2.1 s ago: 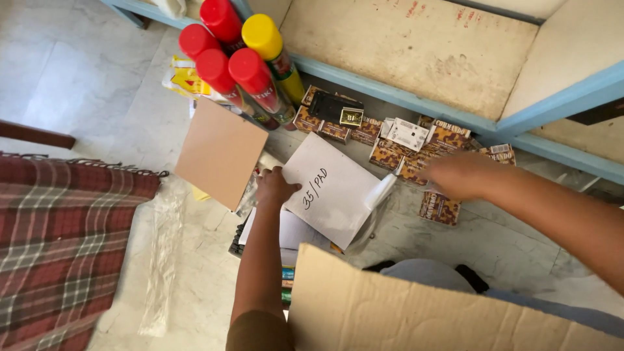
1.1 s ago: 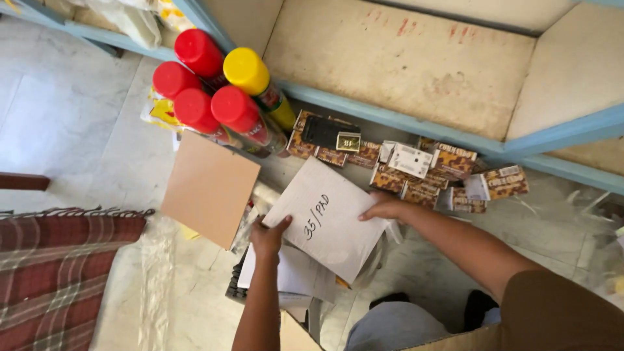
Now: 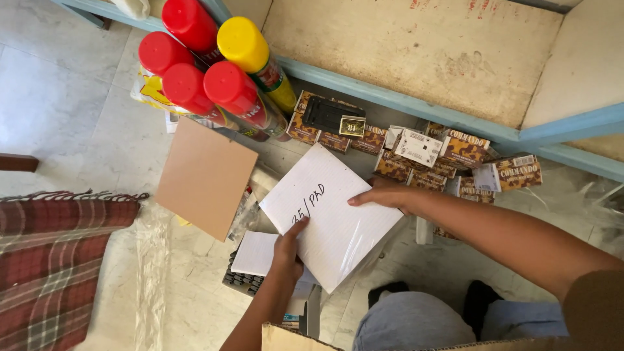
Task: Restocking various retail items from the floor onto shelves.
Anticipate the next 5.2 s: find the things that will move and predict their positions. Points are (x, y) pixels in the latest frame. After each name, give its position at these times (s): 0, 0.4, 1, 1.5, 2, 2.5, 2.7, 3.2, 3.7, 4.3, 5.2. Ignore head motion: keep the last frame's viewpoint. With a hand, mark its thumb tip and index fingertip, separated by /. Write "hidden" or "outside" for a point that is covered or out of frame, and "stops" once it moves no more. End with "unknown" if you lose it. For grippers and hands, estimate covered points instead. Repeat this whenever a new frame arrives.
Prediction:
white paper pad stack marked 35/PAD: (331, 214) (327, 216) outside hidden hidden hidden hidden hidden hidden hidden hidden
left hand: (307, 220)/(302, 223) (293, 219)/(299, 219) (284, 244)/(285, 198) outside/(426, 250) unknown
right hand: (349, 205)/(363, 189) (351, 193)/(357, 193) (411, 203)/(391, 197) outside/(619, 300) unknown

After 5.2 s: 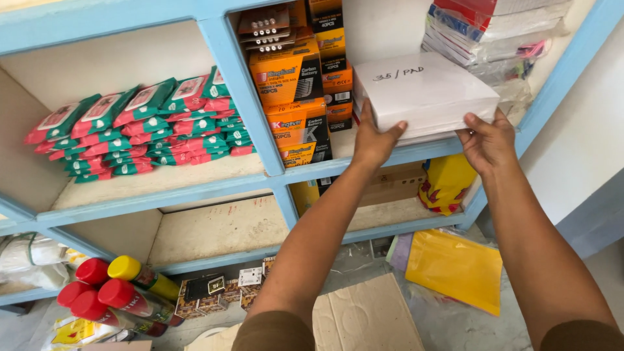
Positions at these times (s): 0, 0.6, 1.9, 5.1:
white paper pad stack marked 35/PAD: (423, 90) (417, 84) (408, 81) hidden
left hand: (406, 123)/(363, 101) (404, 119)/(362, 99) (397, 113)/(360, 94) unknown
right hand: (466, 115)/(478, 95) (460, 107)/(472, 92) (453, 101)/(465, 92) unknown

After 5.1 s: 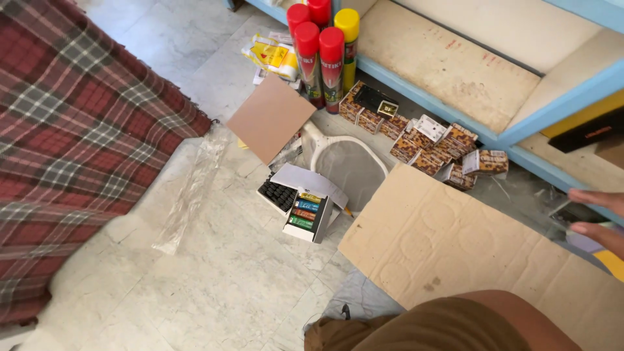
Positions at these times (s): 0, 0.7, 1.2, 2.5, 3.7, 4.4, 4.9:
yellow paper pack in plastic: (612, 263) (612, 263) (612, 263) (612, 263) (612, 263) outside outside

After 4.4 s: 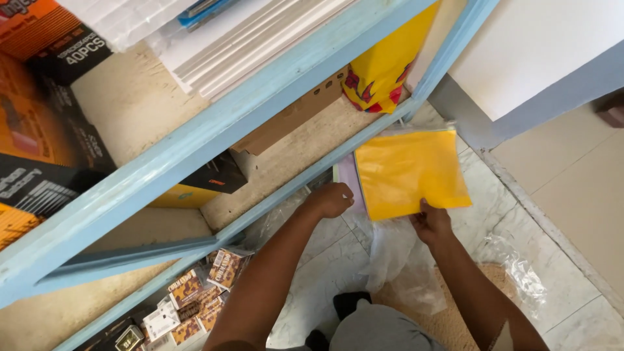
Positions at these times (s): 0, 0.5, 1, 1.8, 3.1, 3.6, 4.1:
yellow paper pack in plastic: (411, 174) (410, 209) (422, 201) (393, 227) (415, 237) (427, 209) (411, 198)
left hand: (352, 202)/(349, 196) (363, 202)/(346, 192) (390, 213)/(381, 199) (357, 226)/(355, 227) (373, 251)/(364, 238) (371, 245)/(350, 219) (344, 265)/(323, 226)
right hand: (423, 198)/(421, 194) (435, 231)/(429, 227) (426, 239)/(418, 243) (420, 253)/(422, 246) (460, 279)/(452, 257) (482, 260)/(471, 222) (501, 255)/(477, 203)

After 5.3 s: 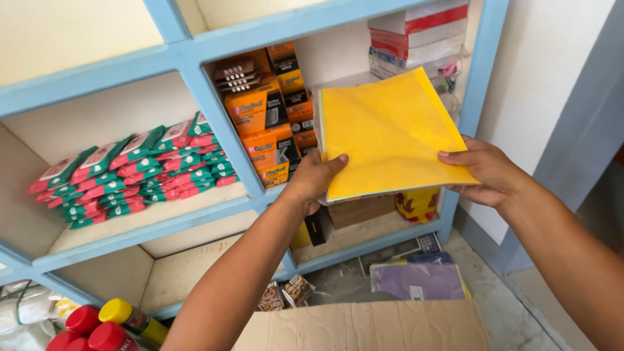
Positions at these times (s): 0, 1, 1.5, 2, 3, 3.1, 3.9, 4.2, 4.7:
yellow paper pack in plastic: (388, 135) (368, 102) (358, 95) (358, 90) (343, 119) stops
purple paper pack with QR label: (417, 286) (417, 286) (417, 286) (417, 286) (417, 286) (417, 286) (417, 286) (427, 237) (428, 181)
left hand: (347, 155)/(343, 152) (336, 117)/(335, 122) (340, 108)/(326, 108) (340, 129)/(329, 113) (350, 176)/(333, 156) (371, 213)/(362, 199) (405, 265)/(408, 260) (408, 267)/(411, 261) (401, 265)/(404, 255)
right hand: (441, 154)/(432, 139) (411, 105)/(409, 104) (407, 111)/(407, 104) (404, 104)/(406, 97) (425, 147)/(428, 136) (441, 175)/(442, 166) (470, 319)/(499, 308) (473, 308)/(485, 304) (484, 268)/(481, 263)

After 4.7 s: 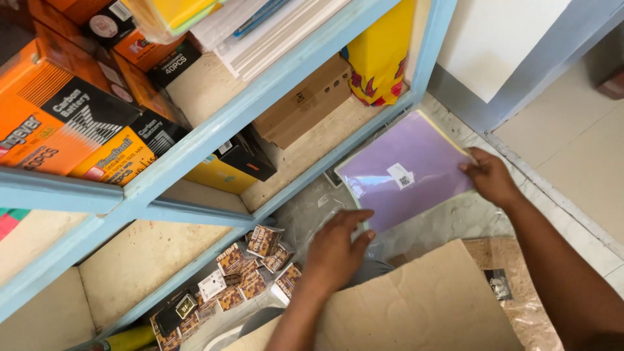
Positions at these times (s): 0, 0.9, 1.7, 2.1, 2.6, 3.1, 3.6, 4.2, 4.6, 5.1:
purple paper pack with QR label: (406, 173) (415, 165) (421, 170) (491, 150) (531, 129) (407, 95) (294, 14) outside outside outside
left hand: (369, 231)/(369, 211) (376, 174)/(371, 169) (374, 178)/(371, 161) (410, 164)/(400, 134) (408, 188)/(406, 151) (352, 223)/(316, 155) (269, 135)/(228, 83) (236, 84)/(185, 44) (215, 18)/outside (213, 64)/(163, 11)
right hand: (461, 165)/(455, 159) (460, 175)/(454, 177) (453, 212)/(446, 205) (495, 212)/(504, 185) (535, 190)/(540, 154) (496, 144)/(486, 99) (414, 25)/(389, 3) outside outside outside

